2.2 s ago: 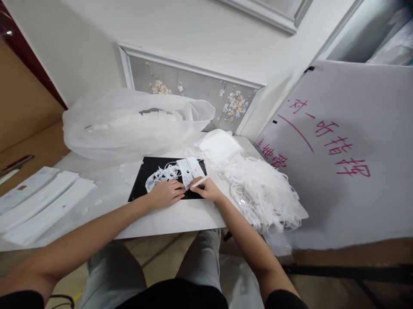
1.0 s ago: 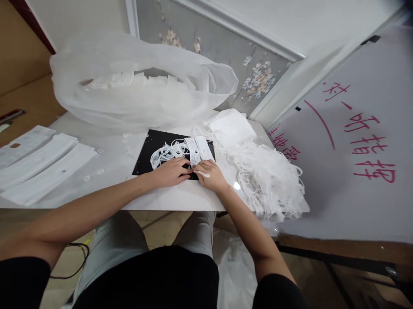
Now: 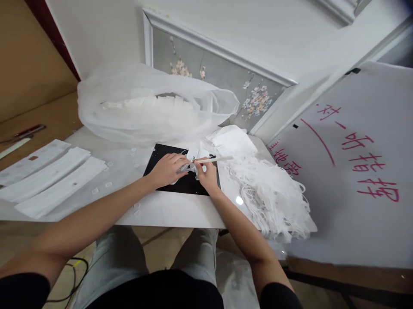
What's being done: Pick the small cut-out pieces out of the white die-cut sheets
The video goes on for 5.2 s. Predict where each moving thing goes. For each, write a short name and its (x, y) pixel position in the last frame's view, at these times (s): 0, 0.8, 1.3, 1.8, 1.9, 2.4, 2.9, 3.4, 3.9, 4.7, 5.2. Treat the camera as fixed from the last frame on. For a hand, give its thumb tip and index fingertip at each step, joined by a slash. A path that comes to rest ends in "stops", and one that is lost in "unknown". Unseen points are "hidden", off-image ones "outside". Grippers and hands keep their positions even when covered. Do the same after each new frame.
white flat picking stick: (213, 160) (202, 157) (201, 162) (196, 160) (196, 160) (229, 151) (280, 164) (223, 152) (218, 155) (227, 153) (201, 163)
stack of white die-cut sheets: (197, 160) (194, 156) (193, 157) (193, 155) (194, 155) (199, 159) (191, 169) (189, 169) (187, 169) (190, 162) (190, 158)
tangle of white edge trimmings: (178, 169) (175, 170) (174, 171) (172, 172) (173, 172) (176, 169) (163, 169) (164, 172) (158, 173) stops
left hand: (187, 171)/(190, 163) (184, 163)/(182, 164) (183, 162)/(182, 165) (181, 165)/(179, 168) (181, 165)/(179, 167) (177, 168)/(176, 170) (159, 161)/(152, 162) (184, 167)/(184, 148) (172, 164)/(171, 163) (177, 166)/(172, 166) (176, 168)/(174, 164)
right hand: (197, 162)/(195, 163) (190, 159)/(188, 161) (188, 163)/(183, 164) (187, 163)/(184, 165) (187, 163)/(184, 164) (216, 150)/(214, 151) (264, 158)/(264, 158) (205, 157)/(203, 156) (207, 166)/(207, 166) (209, 154)/(207, 154) (182, 167)/(180, 167)

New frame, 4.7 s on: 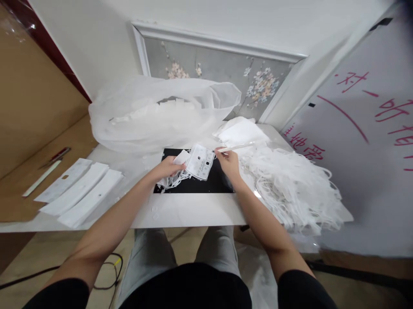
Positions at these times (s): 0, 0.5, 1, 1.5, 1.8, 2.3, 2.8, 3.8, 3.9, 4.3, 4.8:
white flat picking stick: (235, 148) (209, 161) (207, 162) (203, 166) (202, 165) (240, 145) (306, 154) (205, 173) (209, 171) (216, 153) (230, 146)
stack of white die-cut sheets: (199, 162) (198, 158) (198, 159) (197, 158) (198, 158) (199, 157) (197, 172) (181, 163) (181, 163) (177, 163) (196, 165)
tangle of white edge trimmings: (172, 179) (171, 179) (172, 180) (171, 180) (173, 179) (178, 173) (171, 176) (200, 163) (199, 163) (191, 164) (171, 180)
left hand: (186, 168)/(182, 168) (186, 170)/(183, 166) (184, 171)/(183, 167) (186, 171)/(183, 166) (186, 170)/(186, 165) (177, 172)/(178, 166) (170, 172)/(171, 165) (182, 154)/(186, 154) (181, 151)/(187, 153) (181, 154)/(183, 151) (186, 176)/(180, 173)
right hand: (216, 151)/(214, 151) (191, 168)/(190, 169) (190, 169)/(189, 169) (189, 171)/(188, 171) (191, 170)/(190, 170) (224, 149)/(223, 149) (281, 145)/(278, 145) (187, 184)/(182, 183) (190, 178)/(186, 177) (208, 159)/(206, 157) (215, 155)/(215, 156)

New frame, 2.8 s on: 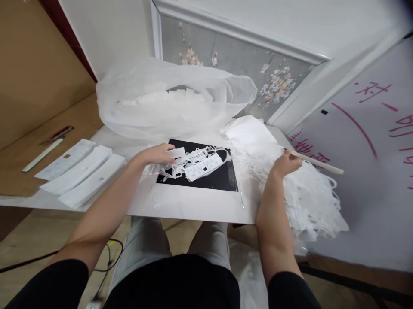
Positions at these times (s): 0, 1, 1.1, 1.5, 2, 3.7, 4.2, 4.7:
white flat picking stick: (314, 161) (212, 168) (217, 167) (224, 150) (238, 144) (213, 159) hidden hidden
stack of white die-cut sheets: (201, 167) (188, 156) (188, 155) (184, 155) (202, 159) (202, 156) stops
tangle of white edge trimmings: (176, 167) (208, 158) (207, 157) (198, 157) (177, 171) stops
left hand: (175, 163)/(176, 157) (190, 147)/(193, 147) (188, 143)/(194, 146) (188, 146)/(190, 144) (191, 169)/(185, 166) (191, 167)/(189, 171) stops
right hand: (289, 149)/(286, 149) (193, 177)/(188, 176) (196, 172)/(193, 171) (215, 154)/(214, 153) (221, 152)/(221, 153) (196, 165)/(197, 169) unknown

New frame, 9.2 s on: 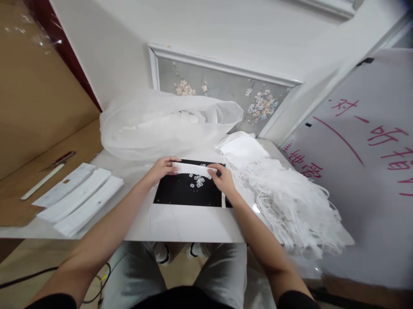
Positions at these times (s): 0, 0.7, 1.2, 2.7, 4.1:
left hand: (181, 168)/(181, 161) (183, 171)/(187, 160) (186, 173)/(188, 159) (183, 173)/(183, 169) (180, 172)/(182, 171)
right hand: (209, 170)/(206, 169) (204, 175)/(204, 176) (201, 178)/(204, 171) (207, 177)/(207, 176) (208, 176)/(206, 173)

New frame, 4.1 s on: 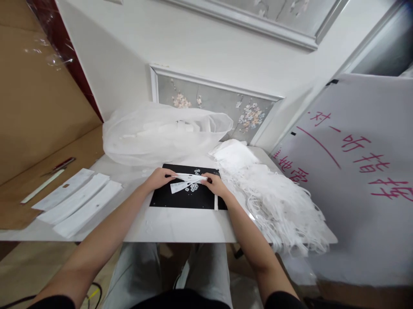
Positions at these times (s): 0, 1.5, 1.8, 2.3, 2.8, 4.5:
stack of white die-cut sheets: (190, 179) (190, 179) (172, 179) (81, 205) (93, 207) (94, 202)
left hand: (177, 177)/(178, 176) (178, 176)/(182, 173) (151, 178)/(157, 176) (50, 217)/(59, 214) (65, 223)/(65, 225) (103, 201)/(89, 202)
right hand: (203, 180)/(201, 178) (206, 178)/(200, 172) (191, 170)/(191, 166) (108, 177)/(103, 176) (115, 183)/(113, 182) (108, 177)/(118, 177)

